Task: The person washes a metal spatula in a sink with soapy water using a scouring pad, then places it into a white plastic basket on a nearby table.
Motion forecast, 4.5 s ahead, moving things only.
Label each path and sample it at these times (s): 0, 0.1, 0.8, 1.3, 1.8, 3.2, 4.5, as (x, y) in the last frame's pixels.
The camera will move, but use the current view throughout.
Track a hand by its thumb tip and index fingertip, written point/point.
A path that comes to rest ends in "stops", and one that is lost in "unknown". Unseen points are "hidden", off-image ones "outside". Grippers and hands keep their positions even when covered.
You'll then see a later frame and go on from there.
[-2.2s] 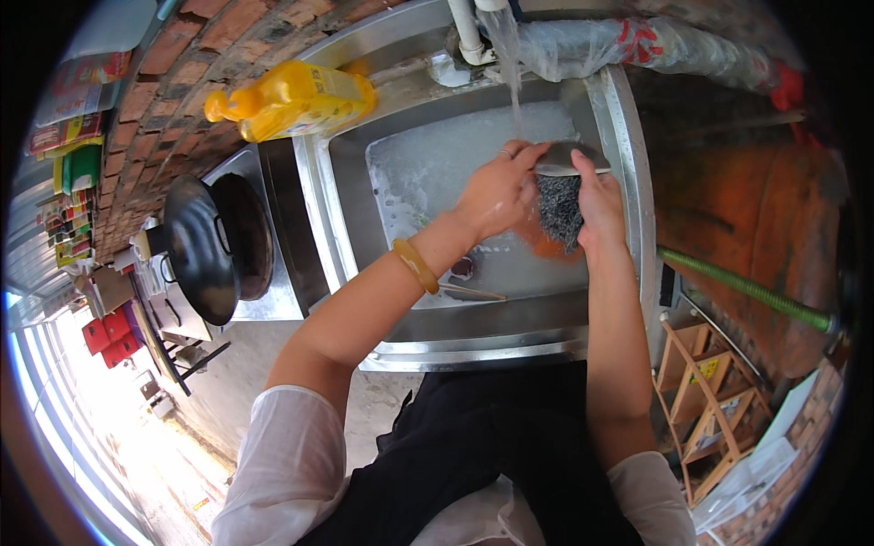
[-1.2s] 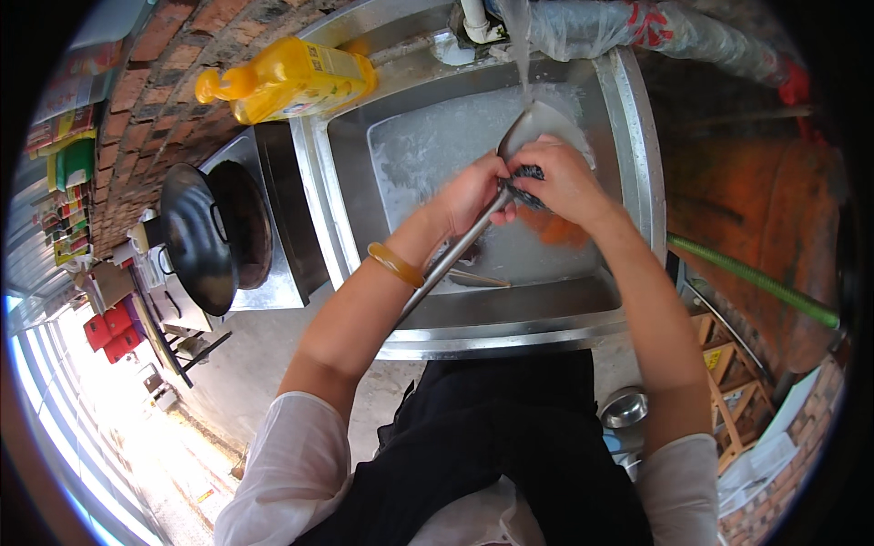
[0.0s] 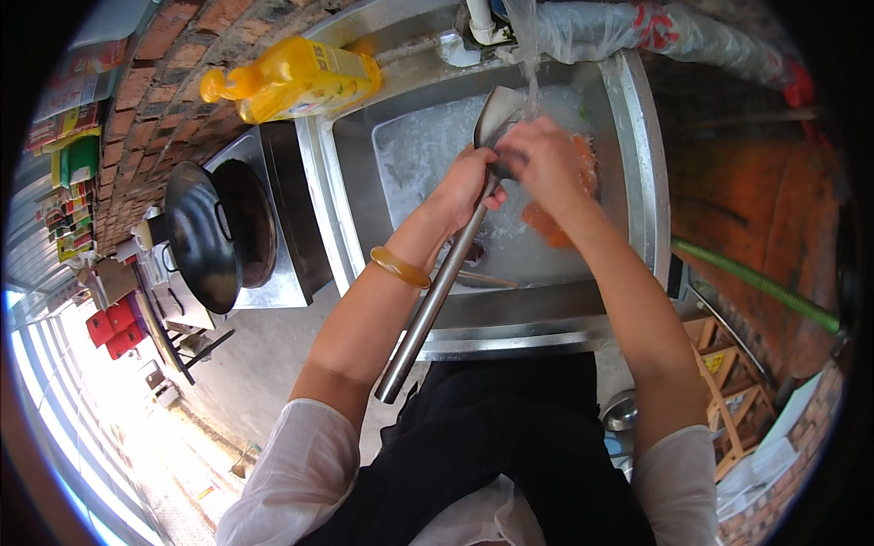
metal spatula: (488, 187) (486, 188) (484, 176) (494, 174) (455, 183) (442, 186) (453, 201)
steel wool scouring pad: (508, 164) (512, 170) (504, 169) (551, 213) (521, 226) (490, 267) (508, 267)
left hand: (495, 164)/(497, 157) (491, 169)/(495, 161) (489, 170)/(490, 159) (513, 190)/(503, 184) (486, 194)/(457, 159) (473, 210)/(406, 150) (491, 227)/(426, 143)
right hand: (510, 158)/(506, 146) (525, 171)/(521, 161) (520, 167)/(518, 164) (554, 160)/(547, 162) (522, 170)/(526, 173) (493, 202)/(509, 213) (520, 204)/(523, 207)

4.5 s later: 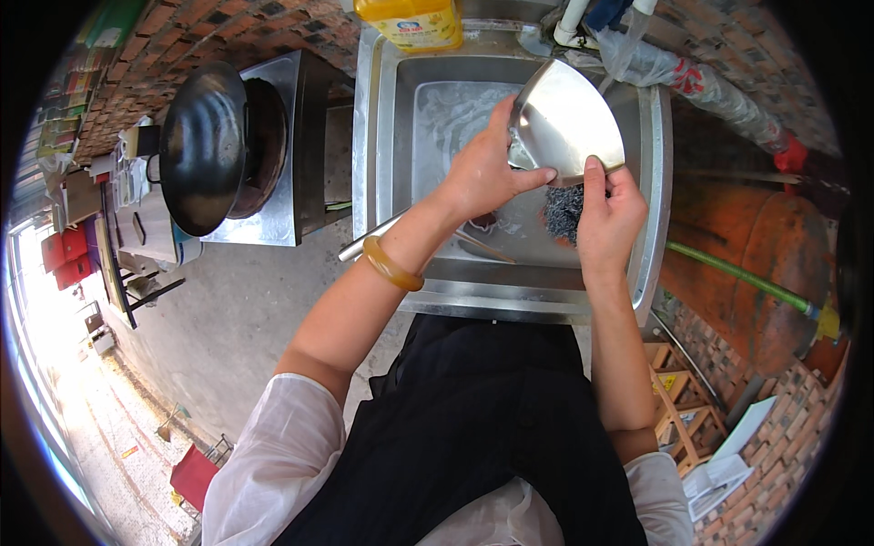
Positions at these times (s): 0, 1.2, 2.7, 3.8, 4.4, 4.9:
metal spatula: (527, 147) (537, 147) (547, 154) (557, 156) (560, 159) (561, 150)
steel wool scouring pad: (564, 212) (570, 211) (582, 213) (583, 212) (578, 215) (587, 213)
left hand: (552, 178)/(512, 97) (560, 176)/(530, 96) (537, 149)/(552, 130) (536, 140)/(546, 124) (538, 132)/(542, 117) (553, 152)/(561, 121)
right hand: (590, 160)/(585, 166) (601, 165)/(597, 169) (613, 168)/(608, 168) (615, 171)/(607, 179) (606, 177)/(603, 177) (619, 173)/(613, 183)

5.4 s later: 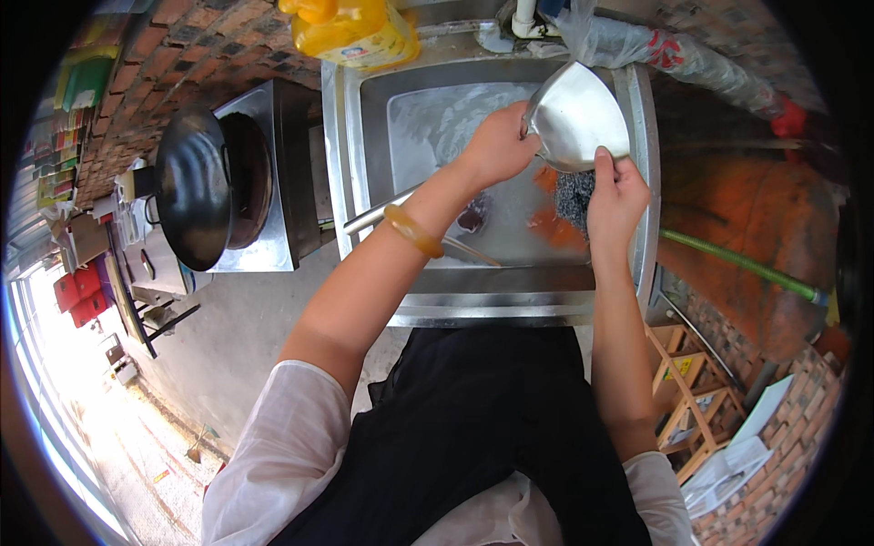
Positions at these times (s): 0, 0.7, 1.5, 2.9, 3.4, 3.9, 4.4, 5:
metal spatula: (542, 142) (562, 118) (570, 155) (583, 186) (586, 183) (582, 180) (579, 173) (541, 127)
steel wool scouring pad: (575, 197) (582, 169) (594, 228) (611, 259) (612, 257) (609, 253) (607, 245) (589, 172)
left hand: (536, 135)/(536, 120) (555, 115)/(544, 121) (558, 148)/(558, 155) (571, 174)/(552, 172) (568, 174)/(553, 177) (575, 156)/(562, 163) (570, 148)/(559, 154) (543, 116)/(546, 119)
right hand: (601, 150)/(595, 157) (607, 131)/(600, 146) (629, 194)/(624, 189) (638, 220)/(640, 219) (638, 214)/(640, 217) (636, 210)/(637, 213) (638, 201)/(638, 203) (609, 127)/(602, 136)

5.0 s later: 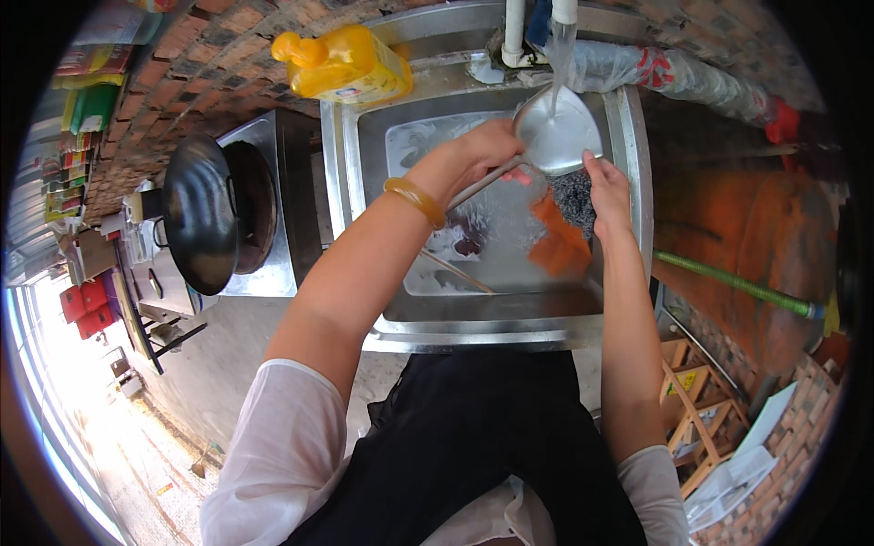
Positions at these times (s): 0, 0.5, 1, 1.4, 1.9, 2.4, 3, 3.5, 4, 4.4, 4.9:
metal spatula: (526, 157) (493, 189) (499, 196) (517, 191) (502, 182) (492, 179) (500, 175) (481, 183) (473, 157) (482, 225) (513, 189)
steel wool scouring pad: (575, 198) (595, 124) (537, 138) (552, 129) (516, 153) (558, 153) (530, 179) (537, 199) (543, 146) (488, 142) (548, 136)
left hand: (526, 147)/(531, 148) (506, 164)/(511, 155) (513, 175)/(513, 154) (529, 173)/(528, 156) (522, 174)/(521, 151) (505, 167)/(508, 143) (503, 139)/(512, 149) (477, 135)/(496, 160) (491, 163)/(487, 153) (522, 200)/(521, 200) (524, 197)/(511, 198)
right hand: (592, 151)/(587, 161) (578, 120)/(582, 104) (525, 146)/(526, 136) (538, 135)/(537, 125) (521, 154)/(518, 143) (544, 163)/(541, 154) (509, 163)/(506, 150) (526, 184)/(523, 174) (534, 131)/(537, 122) (503, 140)/(504, 133) (528, 131)/(540, 113)

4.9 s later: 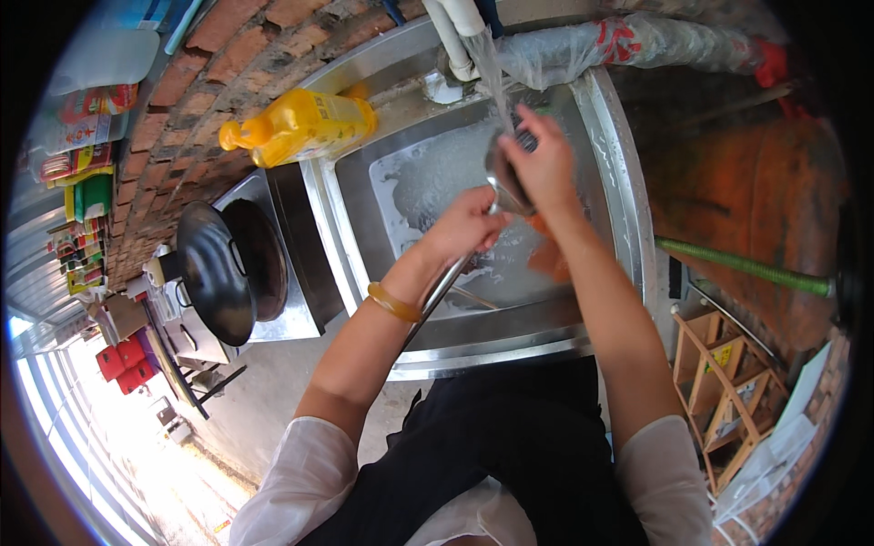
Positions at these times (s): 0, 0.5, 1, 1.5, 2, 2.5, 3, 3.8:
metal spatula: (494, 207) (485, 194) (519, 141) (568, 115) (654, 88) (550, 153) (690, 298) outside
steel wool scouring pad: (520, 145) (567, 140) (597, 100) (597, 100) (597, 100) hidden hidden hidden
left hand: (508, 214)/(494, 217) (500, 192)/(501, 202) (522, 112)/(519, 161) (516, 162)/(492, 172) (514, 136)/(502, 131) (448, 226)/(439, 225) (467, 227)/(457, 222) (480, 224)/(473, 189)
right hand: (500, 143)/(509, 120) (549, 133)/(553, 126) (575, 114)/(597, 105) (654, 103)/(626, 84) (739, 92)/(709, 58) (582, 149)/(556, 146) (556, 292)/(566, 287) (561, 545)/(558, 543)

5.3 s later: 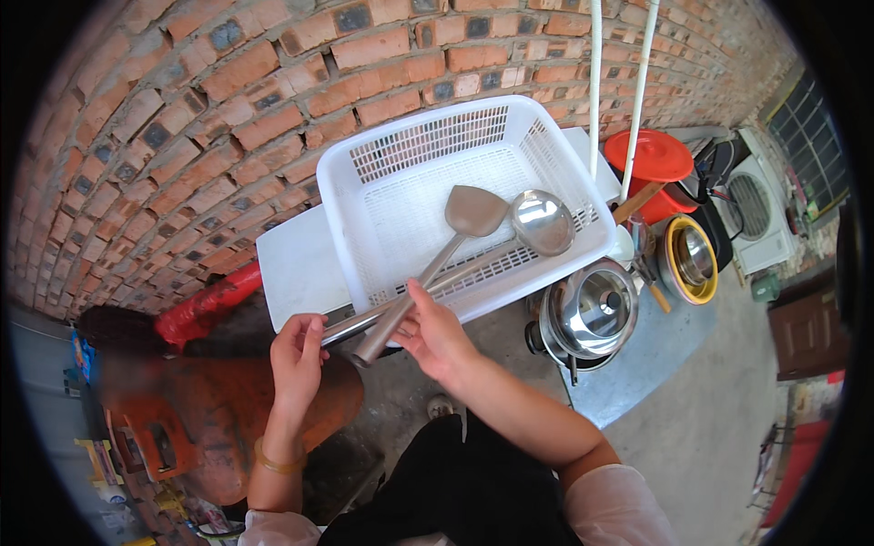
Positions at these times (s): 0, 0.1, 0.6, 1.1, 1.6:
metal spatula: (437, 265) (453, 253) (555, 260) (704, 344) (681, 339)
metal ladle: (467, 268) (462, 271) (561, 260) (704, 349) (676, 350)
white plastic basket: (462, 205) (462, 205) (462, 233) (443, 221) (517, 205)
left hand: (313, 320)/(324, 324) (314, 331)/(330, 334) (398, 325)/(386, 311) (330, 296)/(321, 287) (609, 282)/(602, 272)
right hand: (414, 281)/(395, 299) (435, 285)/(414, 299) (609, 364)/(590, 348) (688, 397)/(685, 392) (669, 384)/(665, 382)

